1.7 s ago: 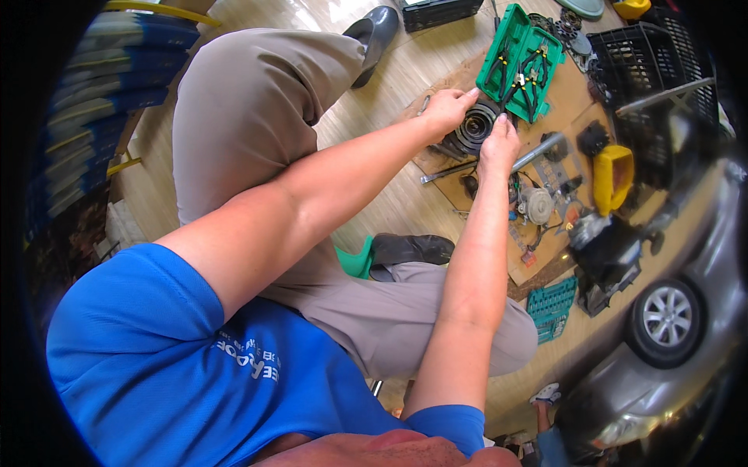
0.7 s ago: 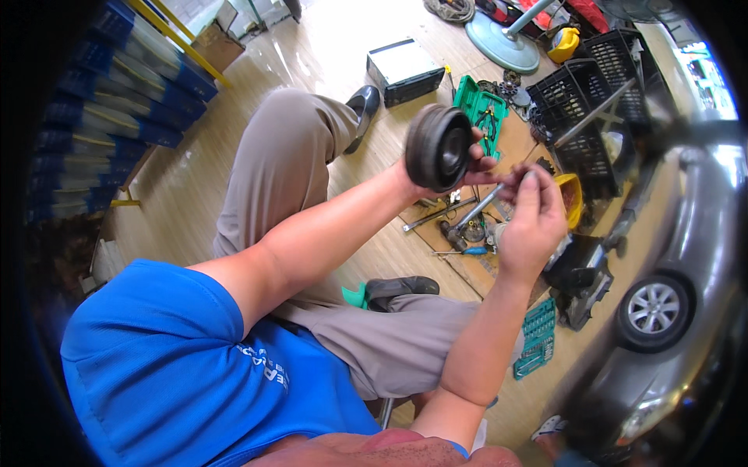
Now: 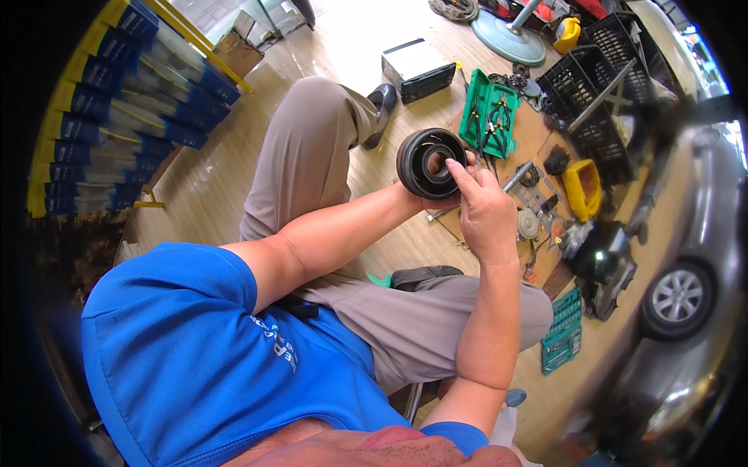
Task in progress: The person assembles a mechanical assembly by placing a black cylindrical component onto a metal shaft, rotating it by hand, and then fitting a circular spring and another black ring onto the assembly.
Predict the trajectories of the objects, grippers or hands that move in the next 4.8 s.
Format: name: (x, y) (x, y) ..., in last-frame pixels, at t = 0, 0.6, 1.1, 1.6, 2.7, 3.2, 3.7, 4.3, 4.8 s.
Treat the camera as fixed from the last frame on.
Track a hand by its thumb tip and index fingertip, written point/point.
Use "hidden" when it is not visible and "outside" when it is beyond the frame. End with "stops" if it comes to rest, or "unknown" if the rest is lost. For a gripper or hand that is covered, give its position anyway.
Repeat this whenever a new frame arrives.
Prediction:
black grooved clutch pulley: (431, 165) (428, 161) (432, 166) (439, 173) (478, 180) (483, 176) (475, 177) (420, 114) (429, 126)
left hand: (433, 154)/(469, 158) (441, 148)/(466, 155) (445, 149)/(468, 158) (450, 160)/(466, 161) (482, 125)/(486, 160) (478, 124)/(492, 162) (481, 124)/(480, 163) (425, 100)/(439, 109) (409, 104)/(436, 120)
right hand: (464, 188)/(453, 164) (445, 198)/(431, 173) (457, 191)/(448, 169) (451, 190)/(446, 172) (494, 192)/(484, 185) (495, 188)/(484, 177) (493, 187)/(478, 193) (538, 179)/(529, 172) (532, 176)/(528, 171)

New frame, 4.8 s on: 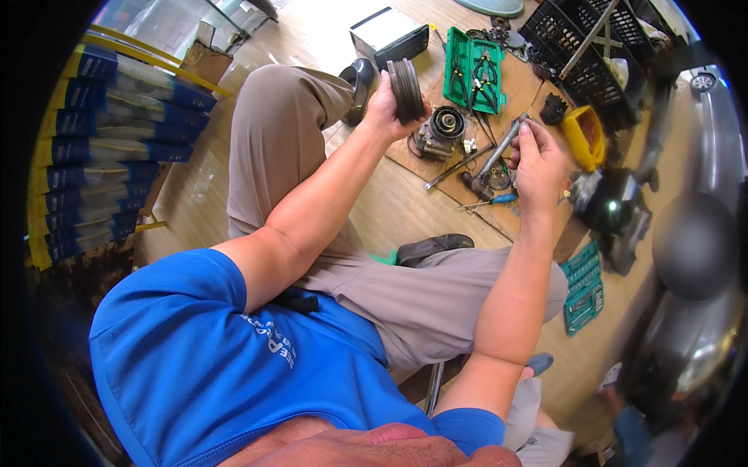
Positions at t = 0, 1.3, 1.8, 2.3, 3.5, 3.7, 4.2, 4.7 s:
black grooved clutch pulley: (406, 91) (462, 196) (459, 184) (450, 183) (453, 126) (453, 122) (457, 126) (457, 127)
left hand: (381, 73)/(412, 84) (446, 166)/(464, 184) (435, 157)/(455, 171) (430, 155)/(449, 175) (439, 108)/(435, 109) (439, 109)/(435, 107) (445, 108)/(440, 102) (444, 110)/(439, 109)
right hand: (523, 125)/(518, 121) (463, 135)/(471, 123) (457, 124)/(475, 127) (463, 133)/(475, 144) (463, 127)/(460, 127) (464, 123)/(462, 121) (469, 131)/(467, 130) (469, 131)/(468, 130)

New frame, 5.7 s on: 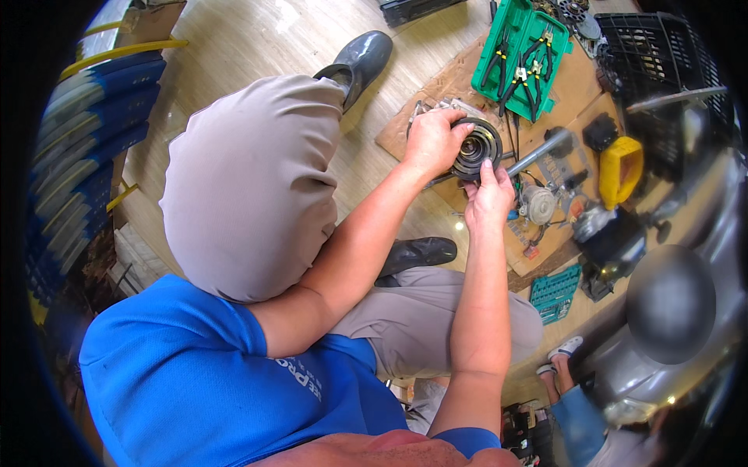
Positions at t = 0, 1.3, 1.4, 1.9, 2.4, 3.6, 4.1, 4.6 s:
left hand: (471, 128)/(463, 118) (470, 124)/(471, 111) (470, 124)/(470, 112) (467, 117)/(470, 111) (468, 114)/(468, 108) (471, 116)/(471, 111) stops
right hand: (486, 160)/(486, 153) (480, 155)/(475, 156) (480, 154)/(474, 155) (474, 149)/(470, 155) (475, 146)/(470, 148) (477, 148)/(471, 156) (476, 152)/(470, 155) (479, 146)/(472, 152)

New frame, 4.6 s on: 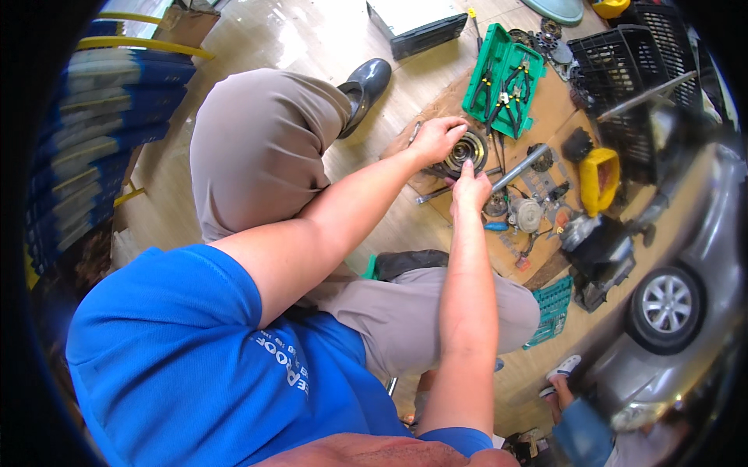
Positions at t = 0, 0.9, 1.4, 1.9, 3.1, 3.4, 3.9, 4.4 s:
right hand: (470, 158)/(464, 165) (469, 160)/(463, 165) (481, 169)/(473, 171) (451, 176)/(497, 159) (435, 169)/(490, 152) (432, 168)/(490, 154) (435, 167)/(495, 152) (438, 173)/(492, 150)

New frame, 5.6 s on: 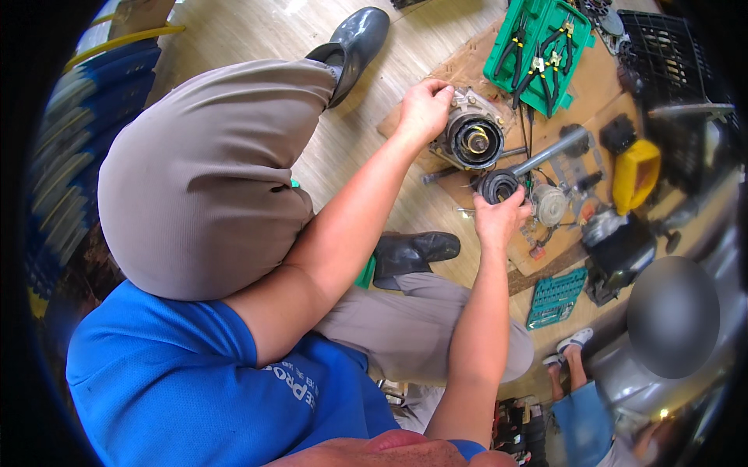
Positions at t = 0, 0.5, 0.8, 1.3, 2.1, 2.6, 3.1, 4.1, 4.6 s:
black grooved clutch pulley: (500, 188) (533, 192) (512, 164) (411, 159) (427, 162) (400, 149) stops
metal compressor body with shaft: (470, 132) (459, 153) (459, 153) (459, 153) (455, 131) (461, 127) (459, 123) (465, 124) (469, 130)
left hand: (451, 88)/(449, 88) (498, 85)/(504, 88) (515, 97)/(552, 117) (399, 126)/(429, 142) (446, 152)/(441, 154) (459, 139)/(443, 92) (453, 129)/(439, 99) (454, 136)/(441, 98) (463, 155)/(446, 100)
right hand: (479, 195)/(526, 186) (507, 190)/(558, 195) (466, 177)/(560, 149) (537, 142)/(546, 147) (448, 140)/(514, 126) (449, 141)/(509, 117) (444, 124)/(508, 121) (448, 130)/(509, 119) (535, 163)/(552, 155)

